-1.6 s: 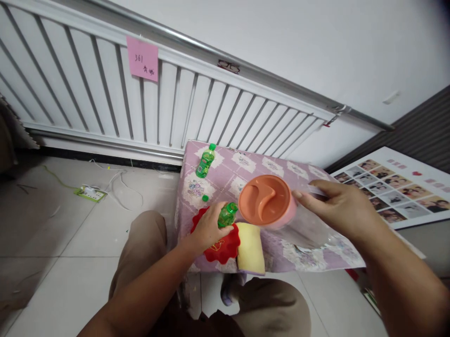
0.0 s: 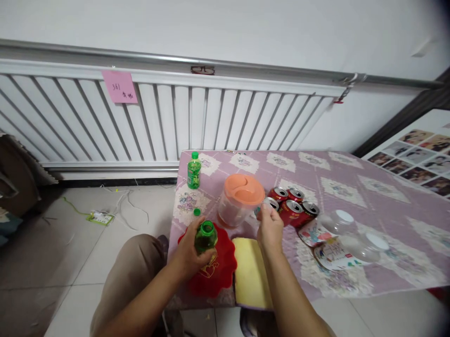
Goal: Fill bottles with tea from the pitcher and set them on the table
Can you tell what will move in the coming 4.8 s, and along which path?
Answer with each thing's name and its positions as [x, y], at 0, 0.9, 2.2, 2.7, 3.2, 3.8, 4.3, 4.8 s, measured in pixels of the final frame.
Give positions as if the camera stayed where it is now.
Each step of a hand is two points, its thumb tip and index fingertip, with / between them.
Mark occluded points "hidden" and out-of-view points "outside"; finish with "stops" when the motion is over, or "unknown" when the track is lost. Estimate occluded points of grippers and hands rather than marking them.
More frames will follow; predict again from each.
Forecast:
small green plastic bottle: [205, 241] [202, 241] [204, 241] [204, 241] [204, 241] [204, 241] [207, 233] [210, 231]
green bottle cap: [197, 213] [197, 213] [197, 211] [175, 210] [210, 294] [211, 302] [225, 232] [210, 221]
left hand: [211, 249]/[203, 218] [206, 247]/[202, 217] [201, 217]/[201, 211] [182, 209]/[177, 208] [213, 303]/[212, 274] [198, 307]/[206, 274] [212, 248]/[200, 213] [213, 245]/[207, 218]
right hand: [263, 203]/[259, 213] [273, 244]/[271, 241] [275, 236]/[273, 236] [280, 239]/[277, 239] [241, 296]/[240, 271] [209, 311]/[209, 290] [217, 235]/[222, 220] [206, 225]/[205, 211]

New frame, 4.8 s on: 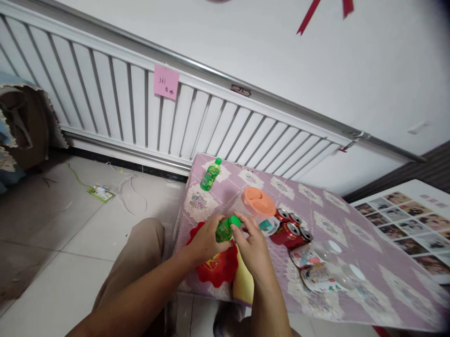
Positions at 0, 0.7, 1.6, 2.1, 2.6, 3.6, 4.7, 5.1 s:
right hand: [233, 224]/[231, 212] [231, 225]/[227, 214] [229, 223]/[230, 216] [231, 224]/[230, 213] [232, 226]/[226, 215] [229, 225]/[229, 224] [234, 223]/[226, 215] [232, 224]/[223, 216]

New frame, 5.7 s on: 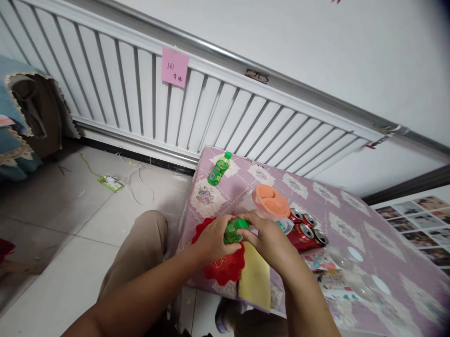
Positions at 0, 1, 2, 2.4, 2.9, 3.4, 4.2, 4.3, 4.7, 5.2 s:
yellow cloth with purple edge: [255, 277] [255, 277] [255, 277] [255, 277] [255, 277] [246, 260] [232, 233] [236, 239] [262, 246] [241, 243]
right hand: [238, 226]/[235, 222] [240, 224]/[238, 219] [234, 220]/[238, 218] [239, 224]/[236, 215] [266, 245]/[268, 233] unknown

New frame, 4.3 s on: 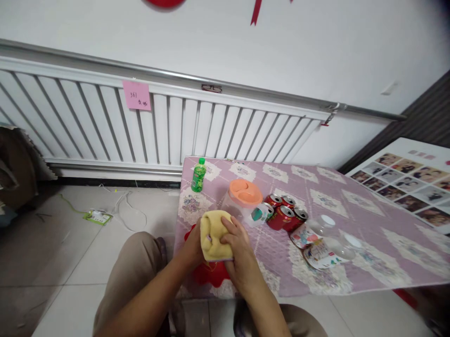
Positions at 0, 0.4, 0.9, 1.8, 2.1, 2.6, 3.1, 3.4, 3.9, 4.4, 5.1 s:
yellow cloth with purple edge: [215, 235] [239, 234] [224, 238] [221, 241] [223, 241] [219, 241] [224, 239] [212, 253] [214, 247] [239, 249] [219, 257]
left hand: [218, 239]/[216, 223] [217, 245]/[213, 215] stops
right hand: [224, 251]/[217, 244] [237, 236]/[246, 223] [220, 251]/[228, 233] [221, 255]/[224, 238] [222, 254]/[225, 237] [220, 255]/[223, 238] [223, 251]/[227, 234] [220, 266]/[213, 249] [219, 258]/[208, 243] [243, 249]/[251, 234] [221, 248]/[226, 230]

